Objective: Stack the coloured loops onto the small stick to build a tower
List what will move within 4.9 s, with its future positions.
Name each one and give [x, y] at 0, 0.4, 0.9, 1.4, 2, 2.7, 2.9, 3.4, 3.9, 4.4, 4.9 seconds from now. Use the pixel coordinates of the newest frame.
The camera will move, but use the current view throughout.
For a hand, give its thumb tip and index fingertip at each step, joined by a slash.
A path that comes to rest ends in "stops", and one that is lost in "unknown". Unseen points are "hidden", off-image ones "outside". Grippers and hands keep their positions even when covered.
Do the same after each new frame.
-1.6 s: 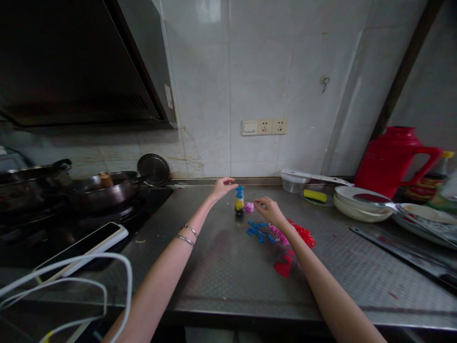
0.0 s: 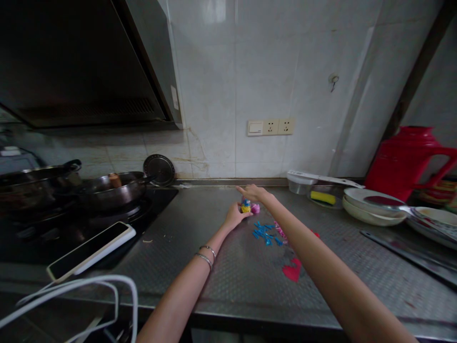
bunch of blue rubber loops: hidden hidden hidden hidden hidden hidden hidden [246, 196] [244, 185] [246, 190] hidden
left hand: [252, 214]/[244, 207] [252, 213]/[243, 207] [253, 213]/[243, 206] [241, 204]/[239, 206] [256, 239]/[262, 232] [257, 232]/[259, 234] [257, 232]/[258, 233] [252, 212]/[254, 214] [244, 186]/[245, 187] [247, 187]/[248, 189] [233, 189]/[235, 195]
right hand: [235, 188]/[244, 198] [248, 179]/[249, 190] [272, 200]/[265, 204] [274, 203]/[267, 206] [267, 209]/[265, 218] [265, 210]/[263, 219] [265, 210]/[264, 220] [266, 209]/[263, 218] [265, 209]/[262, 218] [265, 210]/[263, 219] [270, 220]/[266, 218]

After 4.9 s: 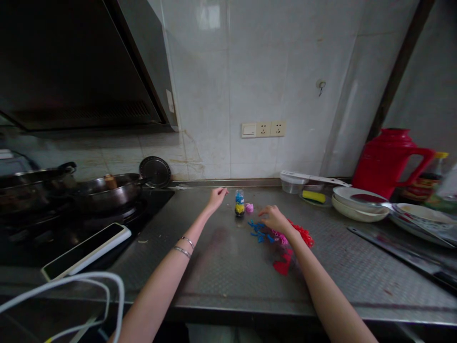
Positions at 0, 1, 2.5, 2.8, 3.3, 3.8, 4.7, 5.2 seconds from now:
bunch of blue rubber loops: hidden hidden [254, 226] [254, 226] [254, 226] [258, 230] [245, 197] [239, 190]
left hand: [227, 189]/[229, 195] [219, 205]/[222, 211] [219, 205]/[222, 213] [238, 214]/[234, 220] [257, 230]/[255, 222] [257, 229]/[258, 229] [245, 195]/[245, 197] [239, 186]/[240, 188]
right hand: [263, 219]/[259, 216] [261, 220]/[255, 215] [254, 193]/[252, 186] [265, 205]/[262, 199] [265, 207]/[260, 201] [263, 207]/[258, 203] stops

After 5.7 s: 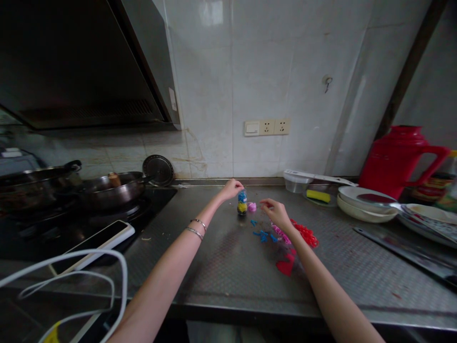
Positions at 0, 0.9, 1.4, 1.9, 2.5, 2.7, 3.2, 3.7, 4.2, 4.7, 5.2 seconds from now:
bunch of blue rubber loops: [253, 223] [253, 223] [254, 221] [254, 222] [254, 204] [251, 193] [242, 189] hidden hidden hidden hidden
left hand: [243, 189]/[245, 190] [226, 197]/[229, 200] [223, 202]/[227, 204] unknown
right hand: [265, 207]/[260, 204] [255, 224]/[250, 218] [257, 221]/[249, 217] [259, 222]/[250, 211] [258, 206]/[254, 194] [255, 193]/[251, 181] [247, 188]/[240, 178] [252, 187]/[246, 178] [273, 212]/[268, 203] [273, 215]/[267, 207] [271, 215]/[265, 208]

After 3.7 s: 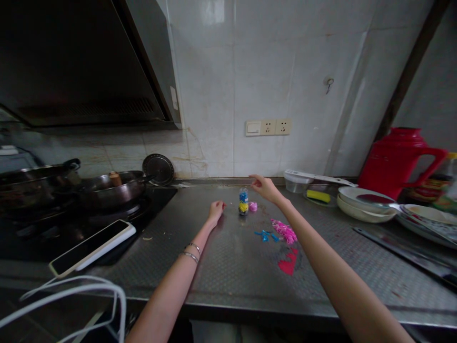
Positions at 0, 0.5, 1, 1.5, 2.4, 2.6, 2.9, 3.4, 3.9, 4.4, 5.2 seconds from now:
bunch of blue rubber loops: [262, 234] [262, 234] [262, 234] [262, 234] [264, 234] [261, 226] [245, 191] [244, 189] hidden hidden hidden
small blue rubber loop: hidden hidden hidden hidden hidden hidden hidden [234, 208] [234, 208] [234, 208] [240, 197]
left hand: [222, 202]/[226, 206] [229, 203]/[229, 211] [258, 223]/[251, 225] [273, 244]/[262, 233] [264, 237]/[263, 235] [262, 228]/[262, 227] [245, 192]/[245, 193] [244, 186]/[246, 188] [245, 184]/[245, 186] [232, 208]/[231, 208] [232, 205]/[233, 206]
right hand: [254, 187]/[248, 178] [275, 212]/[270, 203] [275, 214]/[269, 207] [273, 215]/[266, 207] [272, 216]/[265, 209] [272, 216]/[265, 208] [271, 215]/[264, 208] [271, 214]/[264, 209] stops

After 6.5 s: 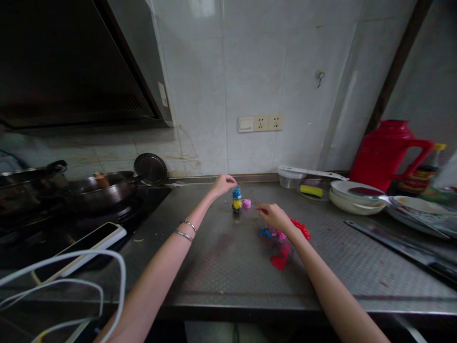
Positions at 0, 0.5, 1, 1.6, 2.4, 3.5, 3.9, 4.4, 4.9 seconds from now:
small blue rubber loop: [236, 186] [236, 190] [240, 196] [237, 185] hidden hidden hidden hidden hidden
bunch of blue rubber loops: hidden [266, 233] [266, 233] [266, 233] [266, 233] [262, 231] [247, 189] [237, 185] hidden
left hand: [236, 185]/[236, 185] [236, 189]/[236, 190] [242, 201]/[241, 201] [227, 197]/[228, 201] [232, 208]/[232, 211] [230, 212]/[231, 216] stops
right hand: [261, 212]/[255, 210] [259, 206]/[253, 203] [242, 194]/[239, 193] [239, 180]/[237, 177] [263, 212]/[257, 212] [269, 227]/[260, 228] [249, 190]/[247, 188] [239, 184]/[237, 182] [241, 182]/[240, 180]

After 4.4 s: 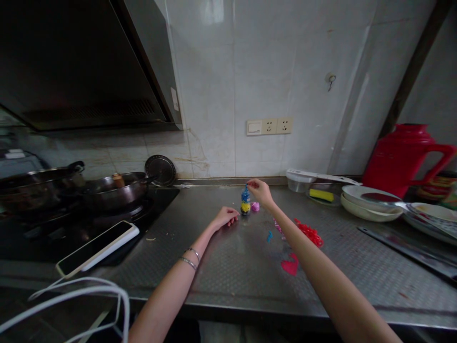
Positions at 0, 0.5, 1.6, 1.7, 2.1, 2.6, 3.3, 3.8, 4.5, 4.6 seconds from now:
small bunch of blue rubber loops: [270, 236] [270, 236] hidden hidden [269, 236] [257, 203] [246, 188] [246, 191] hidden hidden
left hand: [238, 214]/[240, 217] [239, 215]/[240, 217] [275, 235]/[267, 234] [276, 239]/[268, 235] [270, 237]/[269, 236] [260, 205]/[260, 209] [248, 187]/[248, 188] [247, 197]/[242, 190] [252, 210]/[247, 203] [252, 210]/[247, 203]
right hand: [249, 186]/[247, 184] [251, 185]/[249, 183] [268, 200]/[264, 198] [268, 201]/[264, 199] [268, 202]/[264, 199] [270, 201]/[265, 198] [269, 201]/[265, 199] [263, 197]/[258, 192] [244, 186]/[246, 192] [240, 187]/[245, 190]

